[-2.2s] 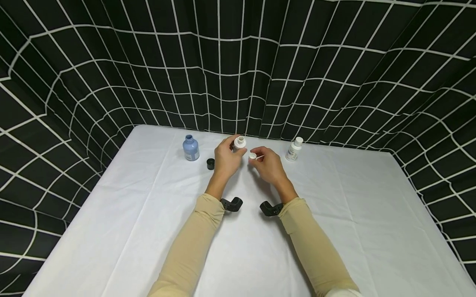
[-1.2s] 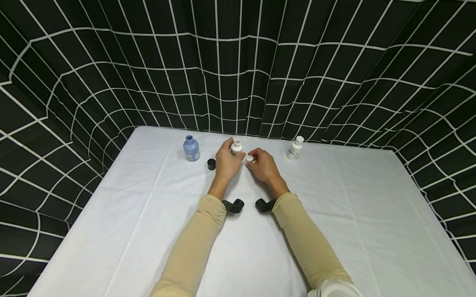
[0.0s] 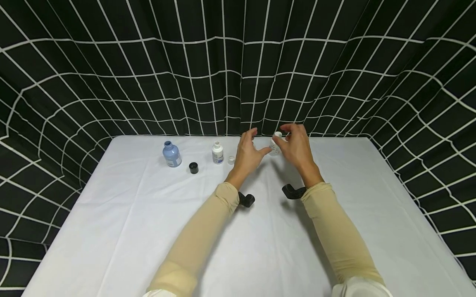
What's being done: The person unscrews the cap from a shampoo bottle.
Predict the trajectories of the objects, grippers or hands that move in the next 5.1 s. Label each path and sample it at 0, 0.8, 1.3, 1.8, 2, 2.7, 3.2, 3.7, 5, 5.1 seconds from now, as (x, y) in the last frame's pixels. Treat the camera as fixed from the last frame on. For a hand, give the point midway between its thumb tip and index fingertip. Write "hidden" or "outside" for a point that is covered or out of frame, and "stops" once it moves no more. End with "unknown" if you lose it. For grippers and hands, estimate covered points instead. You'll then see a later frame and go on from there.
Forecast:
small white bottle with label: (274, 145) (274, 144) (276, 143) (279, 140) (275, 141) (261, 149) (252, 148) (249, 147) (245, 145) (244, 145)
white screw cap: (277, 134) (278, 135) (281, 135) (284, 129) (279, 131) (266, 137) (258, 137) (256, 138) (249, 135) (249, 134)
left hand: (268, 138) (282, 145) (284, 144) (289, 140) (286, 142) (274, 152) (264, 148) (260, 147) (256, 147) (256, 147)
right hand: (283, 132) (281, 133) (282, 134) (286, 129) (281, 130) (267, 137) (259, 137) (257, 138) (255, 133) (256, 132)

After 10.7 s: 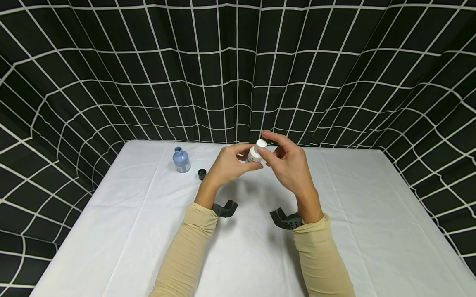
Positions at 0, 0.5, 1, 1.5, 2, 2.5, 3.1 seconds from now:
small white bottle with label: (254, 155) (257, 157) (254, 155) (256, 158) (254, 154) (272, 147) (280, 151)
white screw cap: (261, 144) (267, 147) (262, 145) (267, 149) (274, 143) (297, 142) (299, 159)
left hand: (266, 157) (269, 160) (266, 157) (268, 160) (265, 155) (280, 146) (288, 150)
right hand: (265, 142) (266, 147) (264, 143) (265, 148) (277, 142) (302, 140) (302, 158)

